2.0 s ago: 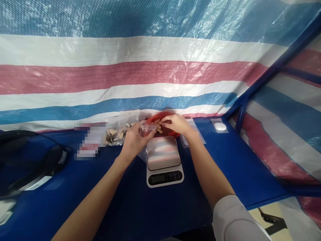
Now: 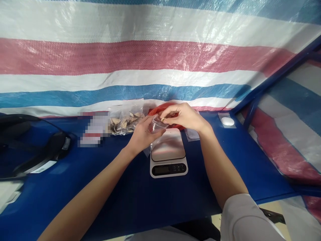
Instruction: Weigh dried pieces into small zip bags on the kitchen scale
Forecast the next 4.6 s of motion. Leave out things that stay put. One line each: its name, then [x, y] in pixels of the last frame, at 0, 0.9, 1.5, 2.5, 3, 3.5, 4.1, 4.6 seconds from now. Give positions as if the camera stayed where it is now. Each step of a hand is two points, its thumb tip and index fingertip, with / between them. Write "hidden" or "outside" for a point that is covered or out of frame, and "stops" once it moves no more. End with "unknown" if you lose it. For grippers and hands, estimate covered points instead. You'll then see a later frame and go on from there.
small clear zip bag: [154, 134] [149, 131] [146, 131] [147, 132] [149, 131] [150, 134] [149, 130] [149, 129]
dried tan piece: hidden hidden hidden [162, 120] [163, 111] [154, 120] hidden hidden
left hand: [165, 129]/[162, 117] [157, 123]/[154, 114] [154, 121]/[149, 113] [156, 123]/[151, 113] [158, 124]/[154, 114] [161, 127]/[160, 120] [158, 124]/[154, 113] [157, 124]/[155, 114]
right hand: [163, 121]/[161, 121] [172, 113]/[166, 112] [161, 115]/[160, 116] [161, 118]/[159, 116] [162, 114]/[162, 112] [155, 122]/[151, 122] [172, 112]/[167, 112] [170, 112]/[166, 110]

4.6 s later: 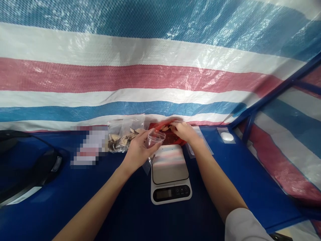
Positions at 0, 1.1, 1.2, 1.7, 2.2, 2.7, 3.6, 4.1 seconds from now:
dried dark brown piece: hidden [171, 129] [170, 128] [159, 136] hidden hidden hidden hidden
left hand: [161, 142]/[158, 131] [162, 142]/[158, 131] [162, 142]/[158, 131] [164, 145]/[164, 136] [163, 145]/[163, 135] [159, 139]/[153, 127] stops
right hand: [172, 127]/[167, 125] [172, 129]/[166, 128] [171, 128]/[166, 127] [160, 139]/[156, 137] [160, 140]/[155, 139] [172, 130]/[167, 129] [163, 130]/[164, 130] [164, 131]/[164, 130]

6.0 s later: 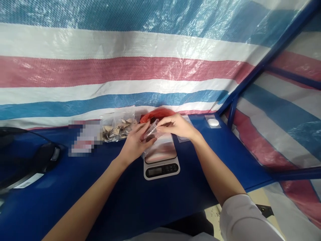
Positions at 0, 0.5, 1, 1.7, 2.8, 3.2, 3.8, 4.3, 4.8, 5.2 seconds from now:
small clear zip bag: [149, 137] [162, 143] [161, 141] [161, 141] [161, 141] [162, 142] [162, 144] [160, 143] [160, 137] [162, 136]
left hand: [155, 138]/[152, 123] [154, 148]/[153, 136] [141, 148]/[141, 137] [140, 153]/[138, 141] [140, 152]/[139, 141] [149, 146]/[150, 137] [155, 146]/[156, 137] [159, 132]/[159, 126] [162, 128]/[161, 127] [160, 128]/[155, 128]
right hand: [157, 130]/[155, 130] [175, 137]/[175, 137] [185, 136]/[182, 134] [182, 147]/[179, 138] [184, 143]/[180, 135] [177, 138]/[175, 132] [173, 142]/[173, 136] [169, 136]/[167, 132] [169, 127]/[167, 124] [171, 121]/[168, 120]

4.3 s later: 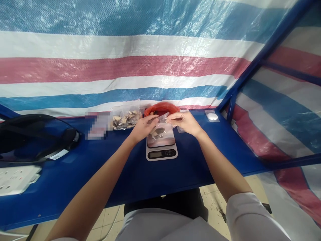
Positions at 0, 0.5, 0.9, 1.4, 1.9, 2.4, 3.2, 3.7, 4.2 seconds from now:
small clear zip bag: [160, 130] [159, 124] [161, 123] [161, 128] [161, 130] [161, 131] stops
left hand: [159, 120]/[160, 116] [161, 116]/[161, 116] [159, 116]/[155, 116] [159, 113]/[159, 115] [157, 116]/[156, 118] [154, 118]/[153, 120] [155, 119]/[155, 122] [157, 119]/[155, 122] [159, 119]/[158, 121]
right hand: [167, 122]/[166, 120] [167, 115]/[165, 113] [169, 111]/[167, 111] [167, 113]/[167, 116] [168, 116]/[167, 119] [168, 116]/[168, 120] [167, 118]/[167, 121] stops

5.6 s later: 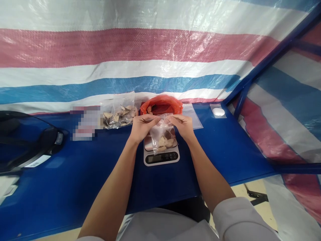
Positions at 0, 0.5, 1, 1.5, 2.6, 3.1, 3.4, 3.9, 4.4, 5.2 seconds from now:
small clear zip bag: [162, 133] [162, 134] [162, 133] [163, 133] [164, 133] [162, 135] [163, 133] [163, 132] [157, 127] [113, 106]
left hand: [161, 119]/[159, 118] [163, 120]/[160, 118] [160, 119]/[159, 118] [159, 119]/[158, 122] [158, 117]/[158, 122] [160, 118]/[159, 119] [157, 117]/[158, 119] [156, 117]/[156, 122] [143, 112]/[146, 115] [105, 109]/[109, 101]
right hand: [167, 117]/[166, 120] [167, 119]/[165, 119] [167, 117]/[167, 119] [166, 117]/[166, 117] [169, 116]/[167, 118] [168, 117]/[167, 119] [169, 115]/[168, 117] [168, 116]/[167, 117] [159, 122]/[160, 120] [110, 102]/[106, 100]

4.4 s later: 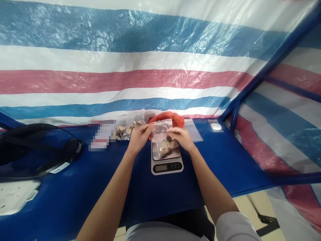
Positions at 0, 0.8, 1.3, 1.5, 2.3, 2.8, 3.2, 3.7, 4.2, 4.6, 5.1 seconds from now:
small clear zip bag: [164, 139] [127, 120] [127, 125] [128, 125] [124, 123] stops
left hand: [155, 125]/[156, 128] [124, 123]/[126, 117] [126, 126]/[127, 120] [128, 127]/[129, 120] [136, 135]/[138, 127] [148, 146]/[148, 139] stops
right hand: [167, 134]/[167, 133] [127, 117]/[124, 116] [132, 126]/[129, 122] [132, 131]/[131, 126] [160, 136]/[156, 133] [187, 141]/[185, 135] [186, 142]/[184, 136] [186, 142]/[184, 136] [187, 136]/[185, 131] [186, 136]/[184, 132] [191, 133]/[190, 132]

